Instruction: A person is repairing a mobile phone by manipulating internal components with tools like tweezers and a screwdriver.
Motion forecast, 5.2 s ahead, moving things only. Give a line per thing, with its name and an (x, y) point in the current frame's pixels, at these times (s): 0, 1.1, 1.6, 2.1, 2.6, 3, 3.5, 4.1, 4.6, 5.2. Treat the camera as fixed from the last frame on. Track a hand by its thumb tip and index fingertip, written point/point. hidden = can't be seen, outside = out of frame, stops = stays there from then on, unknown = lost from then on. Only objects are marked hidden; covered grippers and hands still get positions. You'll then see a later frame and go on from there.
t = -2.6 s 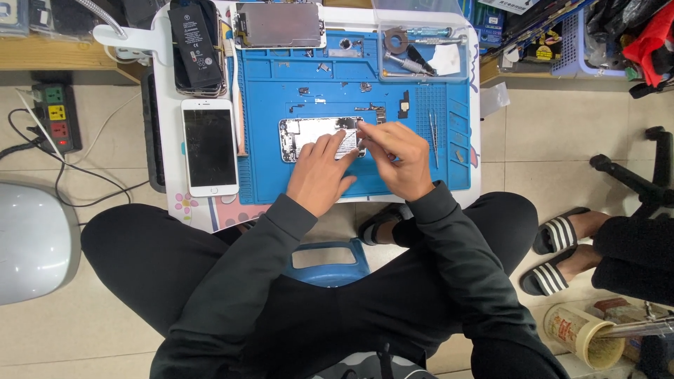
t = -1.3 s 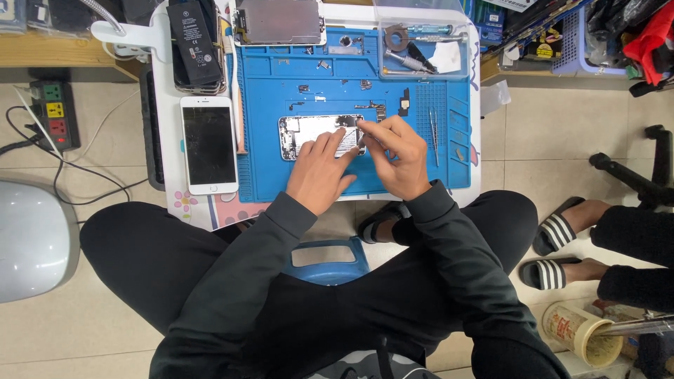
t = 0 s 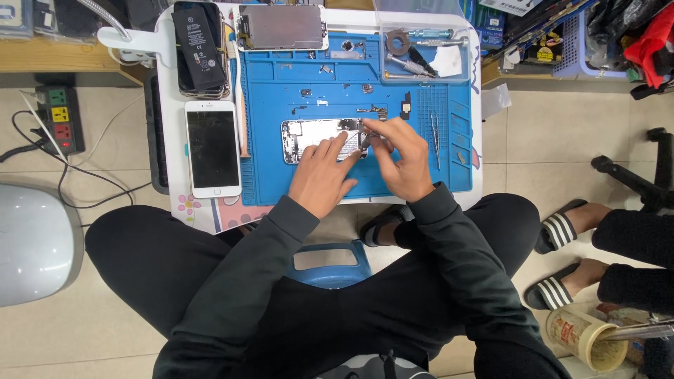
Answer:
silver precision screwdriver: (368, 138) (367, 138) (389, 124) (412, 113) (418, 112) (447, 81) (430, 55) (428, 63) stops
metal tweezers: (436, 139) (436, 139) (436, 139) (436, 139) (436, 139) (436, 139) (436, 139) (436, 139) (433, 131) (417, 136)
left hand: (356, 178)/(358, 155) (353, 178)/(354, 156) (352, 179)/(354, 155) (354, 178)/(354, 154) (356, 175)/(357, 145) (362, 172)/(360, 141) (364, 173)/(362, 137) (362, 173)/(359, 140) (363, 173)/(359, 144) (364, 173)/(357, 146)
right hand: (374, 135)/(360, 121) (368, 146)/(364, 120) (386, 134)/(395, 103) (403, 121)/(424, 89) (402, 114)/(429, 91) (441, 70)/(458, 87) (427, 58)/(427, 47) (429, 86)/(434, 85) (434, 137)/(440, 135) (433, 131)/(424, 117)

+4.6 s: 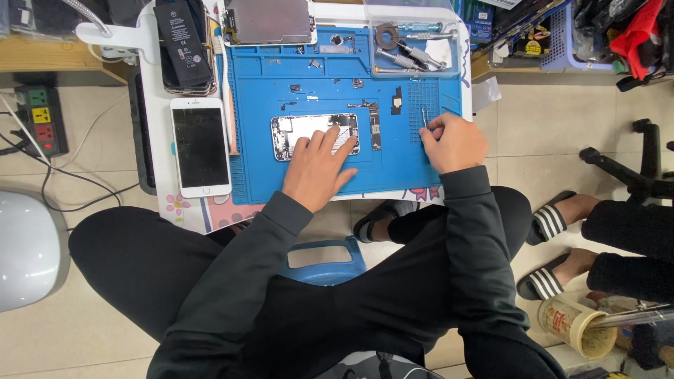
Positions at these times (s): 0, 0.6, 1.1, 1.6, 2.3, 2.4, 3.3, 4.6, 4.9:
metal tweezers: (425, 124) (410, 129) (397, 129) (375, 133) (377, 132) (379, 132) (392, 149) (385, 153) (386, 152)
left hand: (356, 168)/(351, 139) (357, 168)/(349, 141) (353, 168)/(344, 139) (352, 168)/(344, 139) (348, 160)/(344, 139) (345, 152)/(343, 141) (337, 138)/(341, 137) stops
right hand: (426, 131)/(432, 128) (425, 124)/(416, 110) (379, 127)/(374, 131) (363, 130)/(362, 139) (364, 129)/(361, 141) (365, 131)/(361, 143) (365, 140)/(361, 140) (360, 143)/(355, 146) (363, 143)/(357, 145)

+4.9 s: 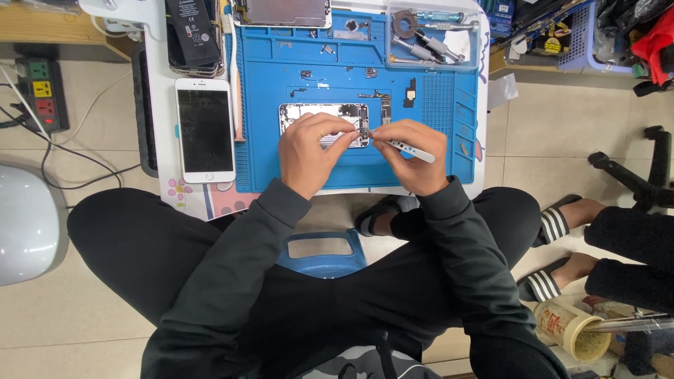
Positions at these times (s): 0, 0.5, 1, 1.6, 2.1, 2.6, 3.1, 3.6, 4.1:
metal tweezers: (405, 148) (404, 149) (397, 148) (322, 166) (319, 166) (320, 166) (403, 126) (392, 135) (437, 116)
left hand: (350, 130)/(355, 128) (351, 132)/(356, 130) (338, 134)/(344, 123) (299, 120)/(302, 108) (309, 124)/(310, 113) (311, 125)/(313, 114) (326, 139)/(328, 137) (351, 159)/(350, 149) (350, 160)/(351, 136)
right hand: (375, 136)/(369, 138) (373, 136)/(369, 139) (370, 136)/(365, 137) (314, 161)/(310, 161) (314, 164)/(309, 163) (317, 162)/(312, 160) (389, 121)/(388, 116) (379, 138)/(378, 135) (419, 111)/(415, 109)

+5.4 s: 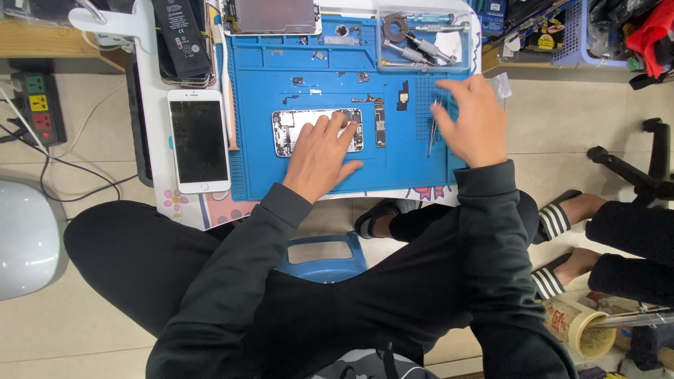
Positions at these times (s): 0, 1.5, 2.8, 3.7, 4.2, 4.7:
silver precision screwdriver: (429, 48) (394, 127) (377, 131) (370, 141) (373, 142) (360, 139)
left hand: (359, 162)/(354, 127) (353, 169)/(351, 144) (345, 154)/(350, 148) stops
right hand: (436, 106)/(438, 88) (384, 133)/(382, 126) (364, 140)/(363, 134) (359, 145)/(360, 135) (363, 140)/(378, 138) (363, 135)/(360, 133)

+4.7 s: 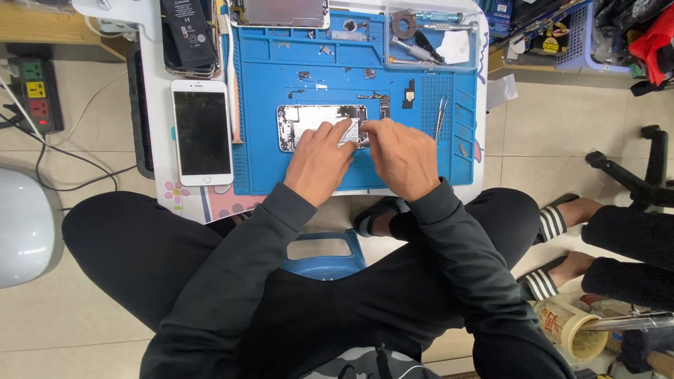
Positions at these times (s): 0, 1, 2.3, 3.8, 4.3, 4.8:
silver precision screwdriver: (365, 136) (361, 145) (369, 139) (369, 141) (377, 138) (406, 111)
right hand: (369, 132)/(365, 130) (371, 143)/(359, 139) (372, 138)/(368, 132) (374, 138)/(367, 132) (385, 136)/(375, 131) (422, 105)/(413, 102)

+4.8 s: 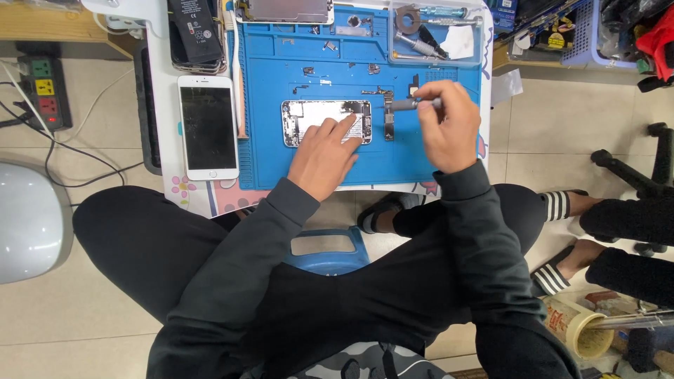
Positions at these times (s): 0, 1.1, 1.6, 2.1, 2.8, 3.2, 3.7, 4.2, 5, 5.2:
silver precision screwdriver: (411, 104) (438, 42) stops
metal tweezers: (445, 117) (445, 117) (458, 113) (463, 138) (400, 142) (397, 142) (394, 140) (395, 140) (403, 140) (397, 145)
right hand: (427, 100)/(417, 96) (464, 56)/(461, 52) (446, 120)/(449, 99) (438, 130)/(460, 115) (380, 140)/(377, 140) (376, 140)/(375, 140) stops

